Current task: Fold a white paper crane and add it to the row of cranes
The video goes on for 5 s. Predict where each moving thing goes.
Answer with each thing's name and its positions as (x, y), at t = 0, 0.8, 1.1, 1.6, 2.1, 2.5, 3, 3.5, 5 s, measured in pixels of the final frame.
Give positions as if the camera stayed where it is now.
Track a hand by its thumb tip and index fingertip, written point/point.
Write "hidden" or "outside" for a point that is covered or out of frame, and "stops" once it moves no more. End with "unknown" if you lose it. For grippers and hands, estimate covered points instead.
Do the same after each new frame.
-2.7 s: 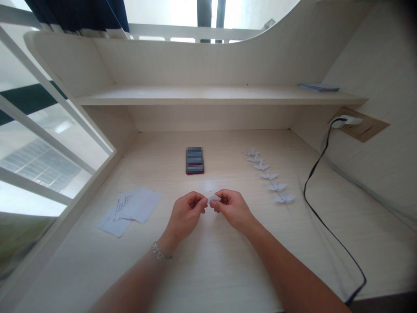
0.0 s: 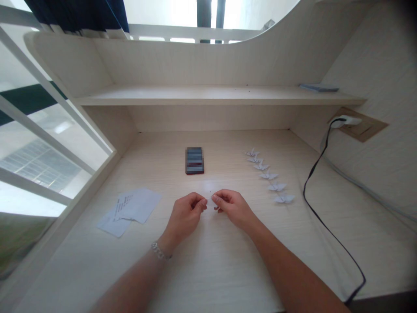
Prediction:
left hand: (206, 201)/(207, 206) (208, 201)/(208, 206) (209, 200)/(209, 202) (210, 201)/(211, 203) (213, 205)/(213, 210) (209, 202)/(208, 207) (204, 198)/(204, 200) (204, 196)/(205, 194) (209, 202)/(206, 199)
right hand: (214, 199)/(212, 203) (213, 201)/(213, 194) (212, 205)/(211, 200) (214, 199)/(212, 202) (219, 191)/(218, 193) (217, 193)/(217, 193) (212, 200)/(212, 201) (213, 199)/(210, 201) (211, 205)/(208, 198)

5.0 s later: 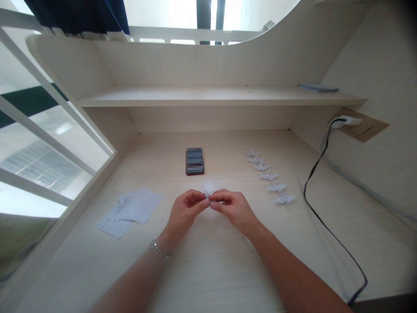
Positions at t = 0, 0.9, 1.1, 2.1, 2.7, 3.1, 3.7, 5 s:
partly folded white paper crane: (208, 197) (209, 197) (209, 198) (210, 198) (212, 202) (211, 202) (214, 206) (208, 198)
left hand: (209, 202)/(206, 200) (208, 201)/(208, 200) (209, 202)/(209, 201) (210, 203)/(211, 203) (210, 204)/(213, 203) (209, 204)/(212, 203) (213, 205)/(213, 208) (209, 202)/(205, 197)
right hand: (211, 205)/(208, 199) (212, 200)/(212, 196) (211, 200)/(209, 196) (213, 199)/(211, 199) (213, 198)/(211, 200) (214, 197)/(211, 198) (214, 198)/(213, 201) (207, 201)/(208, 199)

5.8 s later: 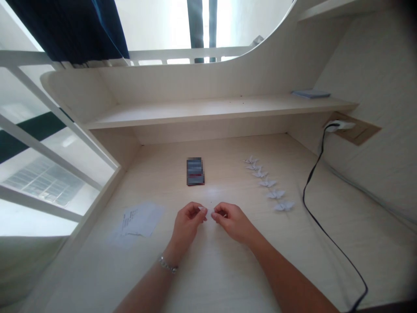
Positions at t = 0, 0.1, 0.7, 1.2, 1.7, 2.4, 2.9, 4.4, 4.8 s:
left hand: (207, 211)/(206, 212) (208, 212)/(207, 213) (209, 216)/(208, 222) (210, 217)/(208, 214) (207, 215)/(205, 211) (208, 214)/(207, 219) (208, 215)/(208, 220) (202, 207)/(204, 212) (209, 214)/(203, 205)
right hand: (213, 215)/(214, 218) (215, 211)/(213, 215) (213, 216)/(212, 220) (209, 218)/(211, 220) (208, 219)/(210, 214) (211, 213)/(211, 217) (212, 216)/(211, 220) (210, 213)/(210, 217) (213, 210)/(211, 203)

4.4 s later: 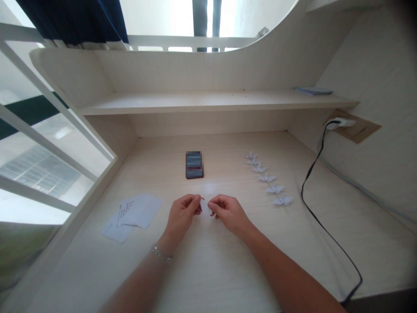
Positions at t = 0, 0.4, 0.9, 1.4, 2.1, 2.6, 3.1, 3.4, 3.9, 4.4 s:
partly folded white paper crane: (205, 206) (207, 198) (209, 197) (209, 201) (205, 203) stops
left hand: (201, 197)/(204, 203) (208, 204)/(202, 195) (208, 206)/(206, 201) (205, 207)/(211, 203) (205, 201)/(203, 205) (207, 202)/(204, 205) (210, 206)/(208, 203) (209, 206)/(208, 204) (207, 204)/(206, 207) (204, 200)/(203, 203)
right hand: (210, 203)/(209, 208) (212, 200)/(211, 194) (211, 202)/(212, 197) (209, 203)/(215, 202) (206, 208)/(210, 213) (207, 208)/(212, 214) (208, 204)/(210, 206) stops

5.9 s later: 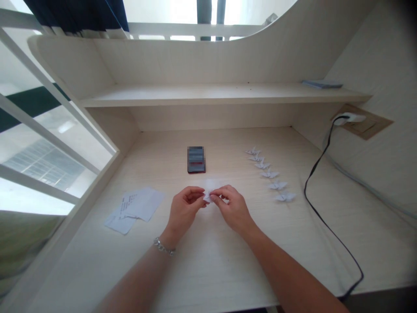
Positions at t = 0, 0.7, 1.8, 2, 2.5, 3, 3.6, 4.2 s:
partly folded white paper crane: (208, 196) (210, 194) (216, 193) (215, 194) (210, 197) (209, 199) (210, 197) (213, 198)
left hand: (208, 199)/(204, 192) (208, 197)/(203, 192) (212, 202)/(211, 205) (211, 199)/(211, 202) (207, 196)/(207, 202) (208, 196)/(208, 202) (209, 196)/(210, 202) (214, 200)/(214, 204)
right hand: (212, 197)/(210, 195) (216, 190)/(213, 194) (212, 194)/(214, 200) (211, 196)/(214, 202) (210, 197)/(213, 205) (210, 199)/(211, 205) (211, 196)/(212, 200) (213, 194)/(213, 199)

